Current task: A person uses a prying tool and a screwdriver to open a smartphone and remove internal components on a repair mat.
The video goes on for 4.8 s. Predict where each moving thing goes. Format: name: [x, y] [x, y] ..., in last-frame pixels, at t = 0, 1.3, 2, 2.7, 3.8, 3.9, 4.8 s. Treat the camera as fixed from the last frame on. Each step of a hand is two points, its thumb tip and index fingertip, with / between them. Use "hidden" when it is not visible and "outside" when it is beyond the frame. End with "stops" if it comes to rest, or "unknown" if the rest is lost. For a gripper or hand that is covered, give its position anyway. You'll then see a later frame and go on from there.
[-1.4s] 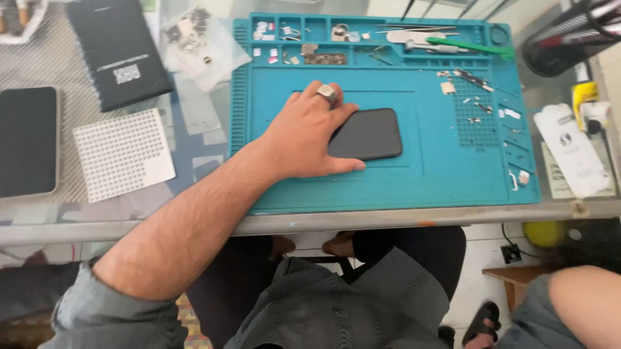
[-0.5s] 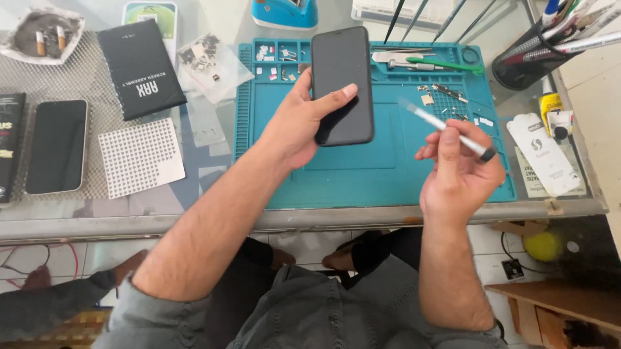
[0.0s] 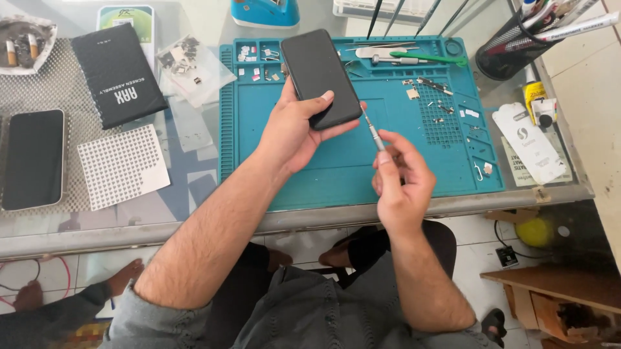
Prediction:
silver precision screwdriver with black cap: [378, 142] [365, 155] stops
right hand: [385, 153]/[383, 136] [367, 160]/[364, 149] [367, 156]/[365, 148] [366, 153]/[369, 148] [364, 157]/[367, 145] stops

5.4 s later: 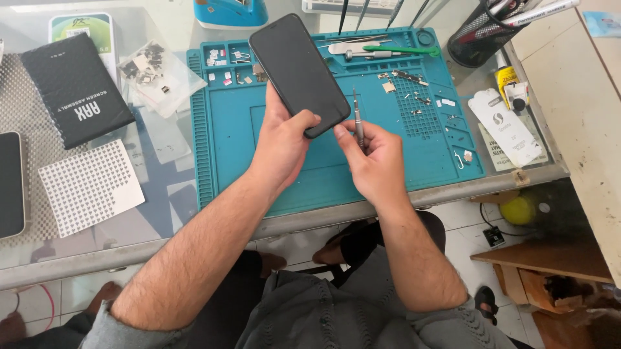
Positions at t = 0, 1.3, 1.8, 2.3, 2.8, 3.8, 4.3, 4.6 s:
silver precision screwdriver with black cap: [358, 122] [490, 108] [478, 116] [399, 133] [353, 158] stops
right hand: [340, 129]/[337, 130] [475, 120]/[475, 126] [469, 126]/[472, 126] [394, 144]/[404, 131] [355, 163]/[349, 156] [350, 162]/[348, 153] [352, 157]/[352, 150] [343, 159]/[352, 150]

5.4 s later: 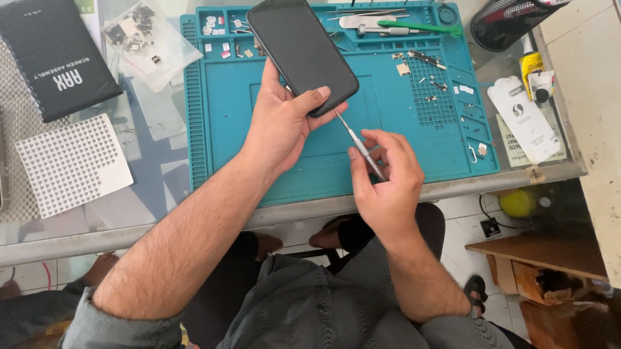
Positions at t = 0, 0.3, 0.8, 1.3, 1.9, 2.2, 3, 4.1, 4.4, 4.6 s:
black smartphone: [302, 55] [301, 56] [300, 56] [314, 59] [318, 64] [320, 66] [319, 66] [309, 67] stops
silver precision screwdriver with black cap: [360, 145] [359, 146] [361, 147] [375, 119] [384, 120] [384, 121] [501, 107] hidden hidden hidden
left hand: [327, 90]/[301, 48] [326, 91]/[302, 50] [325, 89]/[301, 51] [337, 96]/[315, 56] [345, 105]/[322, 61] [345, 105]/[321, 60] [334, 95]/[323, 65] [315, 86]/[310, 67] [314, 82]/[310, 63] [305, 75]/[308, 66]
right hand: [359, 148]/[363, 135] [355, 148]/[361, 136] [357, 153]/[358, 139] [348, 123]/[347, 126] [354, 123]/[352, 130] [351, 127]/[353, 132] [492, 119]/[488, 120] unknown

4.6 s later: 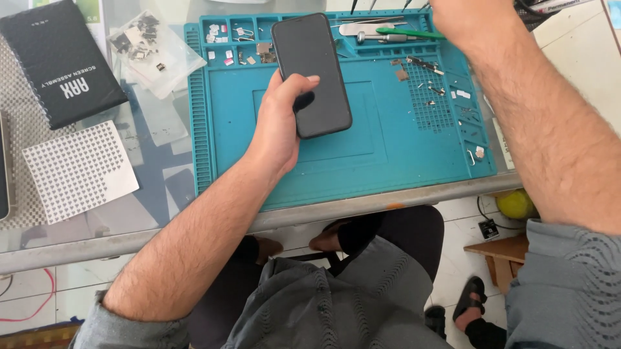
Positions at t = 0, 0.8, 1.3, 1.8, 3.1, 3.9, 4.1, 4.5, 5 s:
black smartphone: [311, 76] [301, 71] [304, 70] [302, 63] [335, 120] [325, 108] [325, 110] [324, 110] [320, 110]
flat metal prying tool: [365, 29] [344, 29] [336, 15] [390, 33] [448, 43] [445, 19] [436, 23] [387, 93] [372, 97]
left hand: [311, 81]/[313, 72] [275, 64]/[289, 54] [275, 62]/[290, 53] [299, 70]/[302, 56] [322, 61]/[379, 93] [298, 73]/[359, 81] [302, 76]/[356, 90] [299, 72]/[357, 104] [305, 68]/[350, 121]

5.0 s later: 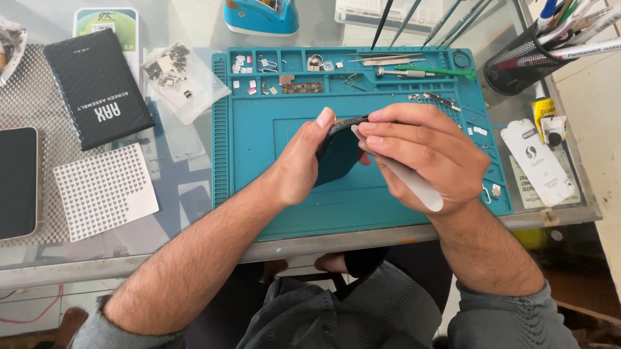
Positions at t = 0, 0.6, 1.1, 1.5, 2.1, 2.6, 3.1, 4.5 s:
black smartphone: [340, 148] [342, 151] [343, 154] [348, 153] [350, 154] [359, 157] [358, 158] [351, 151]
flat metal prying tool: [402, 172] [399, 182] [397, 185] [408, 184] [429, 162] [440, 117] [435, 117] [398, 106]
left hand: [328, 111]/[368, 158] [334, 113]/[361, 167] [336, 118]/[367, 167] [339, 120]/[368, 168] [342, 124]/[372, 169] [352, 150]/[375, 172] [355, 148]/[373, 175] [362, 148]/[375, 122]
right hand: [363, 148]/[367, 140] [362, 147]/[362, 145] [356, 150]/[363, 143] [375, 155]/[373, 147] [379, 146]/[382, 136] [383, 152]/[388, 136] [383, 151]/[384, 137] [371, 152]/[359, 108]

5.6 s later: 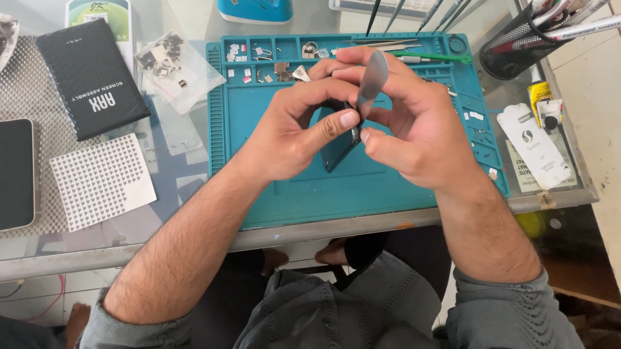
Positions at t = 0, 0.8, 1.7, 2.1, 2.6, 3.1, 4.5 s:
black smartphone: [340, 131] [341, 130] [338, 133] [336, 131] [338, 119] [347, 117] [317, 116]
flat metal prying tool: [371, 85] [361, 77] [355, 74] [348, 73] [282, 23] [264, 63] [259, 69]
left hand: [355, 116]/[365, 112] [352, 116]/[359, 113] [348, 118]/[356, 117] [343, 116]/[353, 116] [276, 40]/[281, 38] [275, 51]/[263, 54] [324, 73]/[335, 86]
right hand: [367, 136]/[337, 81] [361, 143]/[359, 86] [345, 157]/[364, 89] [330, 161]/[333, 81] [339, 168]/[332, 78] [323, 151]/[345, 76] [330, 169]/[307, 129]

